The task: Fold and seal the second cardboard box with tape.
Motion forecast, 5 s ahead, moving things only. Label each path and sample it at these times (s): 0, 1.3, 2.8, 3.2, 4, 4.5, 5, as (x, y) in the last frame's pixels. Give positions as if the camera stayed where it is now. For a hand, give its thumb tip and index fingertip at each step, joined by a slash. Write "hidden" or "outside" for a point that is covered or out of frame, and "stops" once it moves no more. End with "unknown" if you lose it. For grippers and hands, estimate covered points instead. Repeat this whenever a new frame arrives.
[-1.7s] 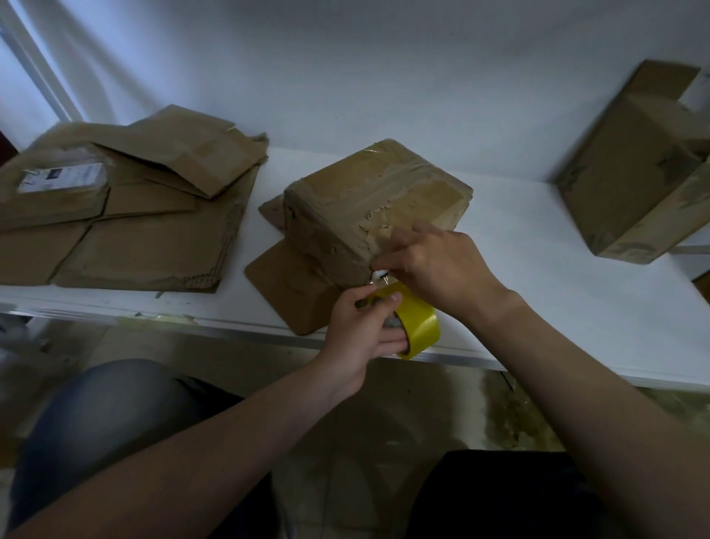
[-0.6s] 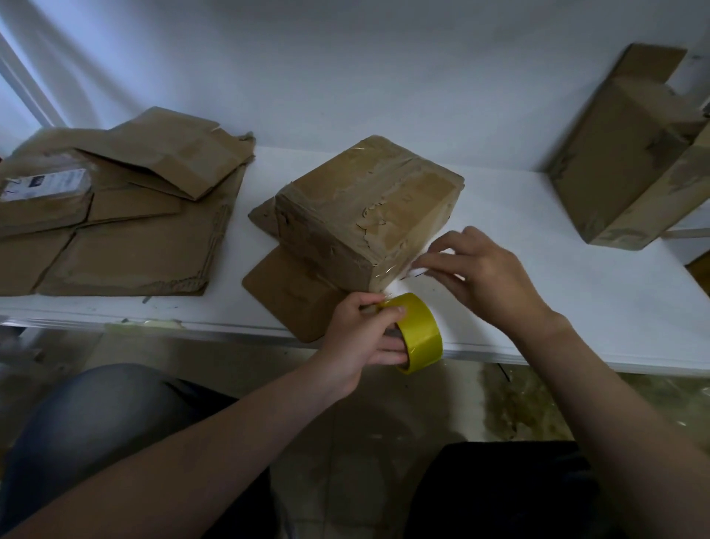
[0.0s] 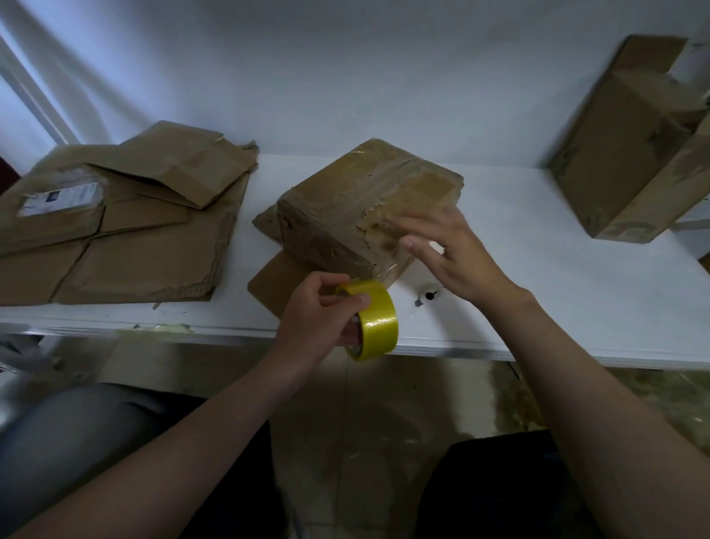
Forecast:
worn brown cardboard box with taped seam: (364, 217) (364, 217) (372, 196) (373, 197) (373, 204) (362, 227) (362, 248)
yellow tape roll: (367, 319) (362, 287) (386, 234) (360, 221) (337, 236) (345, 311) (347, 337)
small white box cutter: (428, 295) (422, 297) hidden (508, 278) stops
left hand: (367, 294)/(351, 276) (375, 275)/(345, 256) (401, 224)/(370, 205) (379, 208)/(354, 195) (324, 212)/(344, 211) (344, 259)/(382, 265) (363, 285)/(377, 284)
right hand: (403, 235)/(391, 216) (427, 293)/(421, 288) (443, 177)/(448, 164) (439, 171)/(449, 164) (431, 180)/(441, 166) (436, 232)/(432, 229) (432, 209)/(437, 184)

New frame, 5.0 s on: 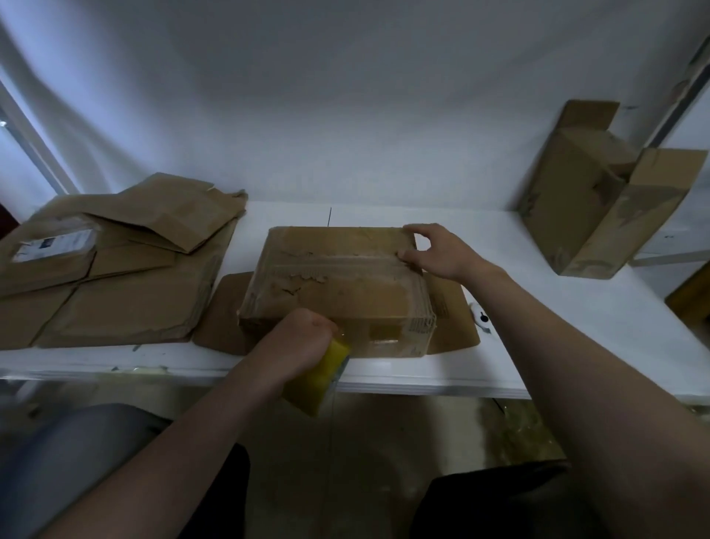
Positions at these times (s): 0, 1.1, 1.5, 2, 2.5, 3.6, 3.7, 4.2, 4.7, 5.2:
worn brown cardboard box with taped seam: (338, 289) (346, 277) (330, 295) stops
yellow tape roll: (317, 376) (290, 307) (271, 283) (330, 291) (336, 298) (344, 317) (341, 315) (385, 337) (420, 311) (403, 307)
left hand: (333, 325)/(347, 324) (298, 297)/(292, 269) (280, 297)/(248, 250) (285, 265)/(275, 231) (297, 256)/(308, 263) (313, 267)/(315, 284) (310, 267)/(311, 283) (302, 268)/(312, 285) (275, 285)/(285, 289) (268, 264)/(273, 262)
right hand: (400, 252)/(406, 229) (390, 289)/(404, 260) (335, 282)/(353, 257) (323, 293)/(340, 249) (330, 295)/(341, 262) (331, 341)/(338, 305) (329, 338)/(332, 306) (372, 342)/(370, 308) (438, 301)/(423, 274) (411, 290)/(404, 272)

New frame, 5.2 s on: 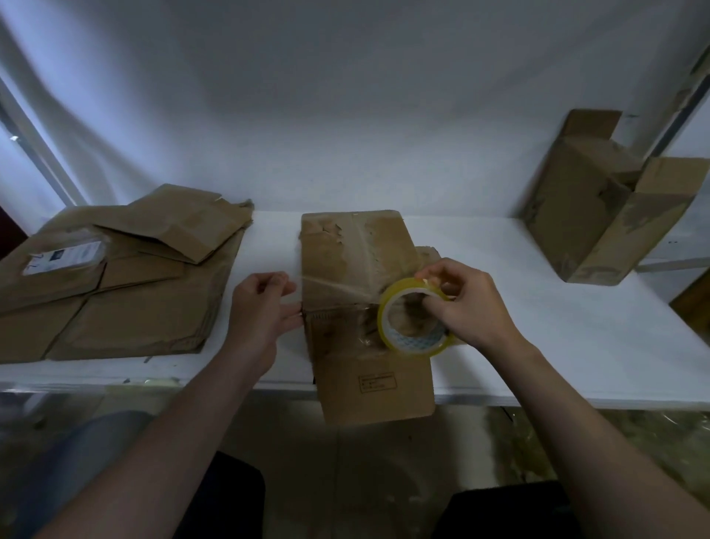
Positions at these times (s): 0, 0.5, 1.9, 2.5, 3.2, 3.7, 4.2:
worn brown cardboard box with taped seam: (361, 291) (361, 291) (361, 291) (361, 291) (323, 283) (330, 279) (332, 277)
yellow tape roll: (415, 317) (378, 326) (433, 323) (415, 322) (409, 314) (411, 310) (411, 316)
left hand: (280, 275)/(285, 273) (249, 271)/(255, 274) (214, 305)/(223, 306) (246, 300)/(257, 300) (319, 308)/(337, 285) (395, 321)/(379, 282) (335, 275)/(313, 247)
right hand: (423, 299)/(416, 281) (388, 306)/(383, 288) (423, 344)/(416, 321) (405, 340)/(398, 318) (399, 332)/(393, 310) stops

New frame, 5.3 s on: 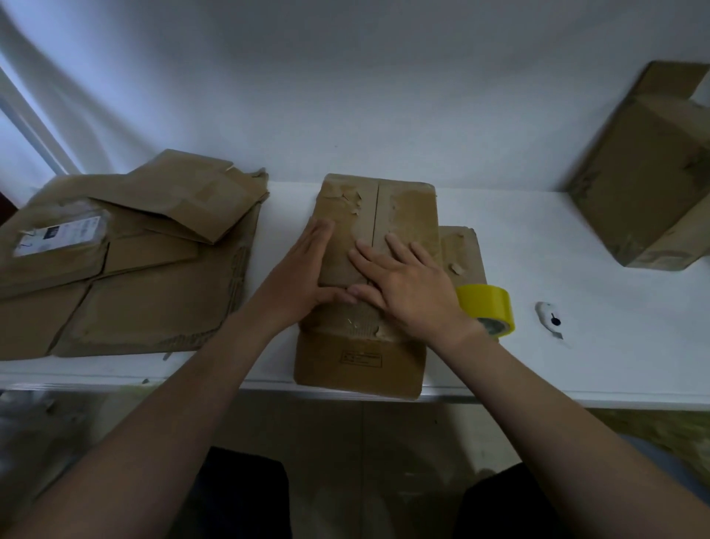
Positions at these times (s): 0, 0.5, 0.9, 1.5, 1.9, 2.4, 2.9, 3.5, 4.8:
worn brown cardboard box with taped seam: (372, 261) (370, 261) (371, 262) (371, 264) (368, 262) (367, 259) (365, 259) (371, 240) (385, 233)
yellow tape roll: (484, 311) (484, 311) (484, 311) (484, 311) (476, 312) (486, 309) (468, 318) (437, 319) (416, 323)
small white box cutter: (550, 318) (550, 318) (550, 318) (550, 318) (550, 318) (550, 318) (550, 318) (550, 318) (510, 287)
left hand: (362, 296)/(329, 217) (323, 260)/(304, 235) (319, 278)/(285, 237) (322, 273)/(301, 229) (433, 292)/(415, 248) (438, 304)/(438, 261) (450, 299)/(434, 276) (401, 287)/(399, 257) (413, 301)/(381, 305)
right hand: (355, 285)/(356, 253) (353, 302)/(353, 252) (353, 300)/(355, 254) (355, 300)/(348, 249) (458, 281)/(453, 255) (474, 319)/(467, 294) (449, 319)/(438, 299) (433, 322)/(421, 281) (496, 284)/(487, 288)

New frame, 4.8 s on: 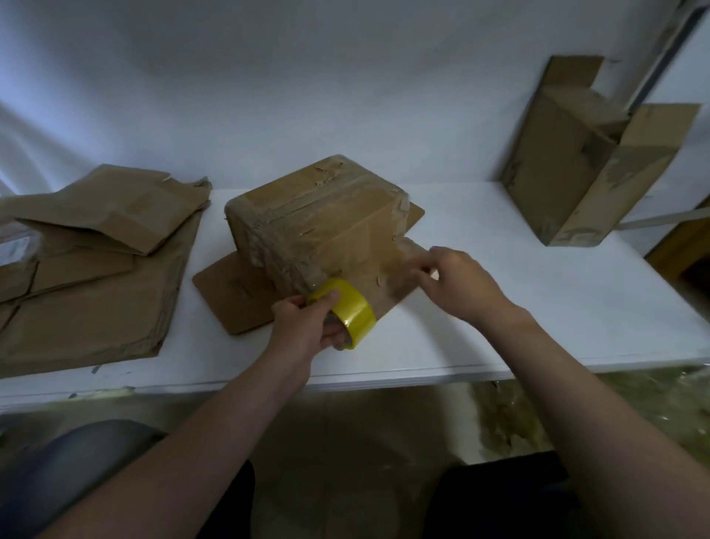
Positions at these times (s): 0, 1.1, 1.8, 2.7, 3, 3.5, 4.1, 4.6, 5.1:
worn brown cardboard box with taped seam: (319, 231) (319, 231) (319, 231) (319, 231) (319, 231) (323, 227) (320, 229) (315, 227) (333, 242)
yellow tape roll: (343, 313) (346, 314) (348, 317) (312, 340) (257, 321) (241, 276) (239, 281) (240, 276) (264, 272)
small white box cutter: (433, 272) (385, 266) (303, 272) (385, 294) (383, 285) stops
left hand: (335, 292)/(312, 299) (337, 293)/(321, 294) (332, 286)/(318, 282) (315, 307)/(296, 293) (265, 291)/(246, 275) (240, 246)/(225, 237) (240, 252)/(224, 241) (245, 247)/(228, 235) (266, 242)/(250, 226)
right hand: (413, 270)/(409, 275) (385, 258)/(385, 227) (318, 271)/(298, 273) (390, 269)/(374, 270) (310, 230)/(302, 230) (304, 270)/(289, 235) (281, 257)/(285, 230) (299, 267)/(290, 240) (360, 275)/(339, 256)

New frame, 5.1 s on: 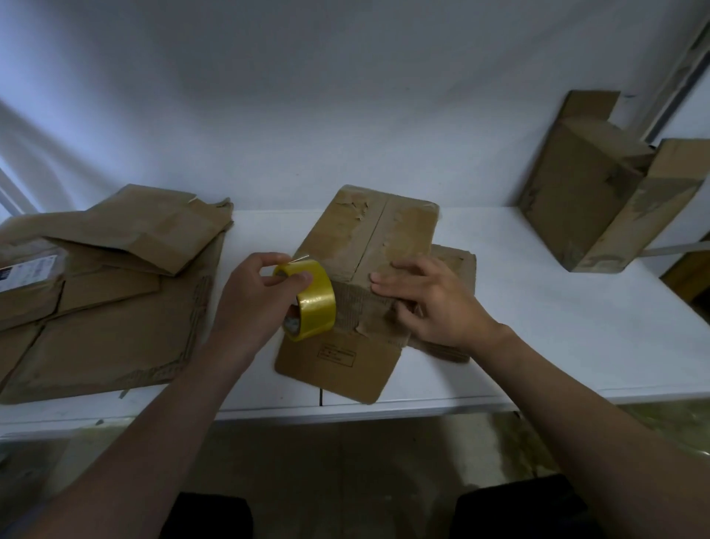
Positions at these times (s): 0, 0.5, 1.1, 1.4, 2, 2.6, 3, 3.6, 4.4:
yellow tape roll: (306, 299) (354, 308) (353, 303) (354, 315) (365, 320) (353, 315) (358, 298) (265, 291) (247, 302)
small white box cutter: (419, 312) (419, 312) (419, 312) (419, 312) (419, 312) (419, 312) (419, 312) (440, 302) (463, 290)
left hand: (307, 269)/(291, 251) (358, 300)/(347, 265) (357, 271)/(344, 253) (355, 267)/(346, 269) (350, 267)/(345, 274) (342, 270)/(311, 260) (340, 263)/(341, 239) (276, 290)/(273, 266) (335, 247)/(329, 242)
right hand: (397, 301)/(375, 282) (353, 262)/(350, 262) (353, 245)/(358, 255) (347, 255)/(353, 266) (353, 258)/(363, 226) (352, 267)/(352, 270) (351, 245)/(359, 260) (377, 260)/(373, 253) (458, 307)/(457, 295)

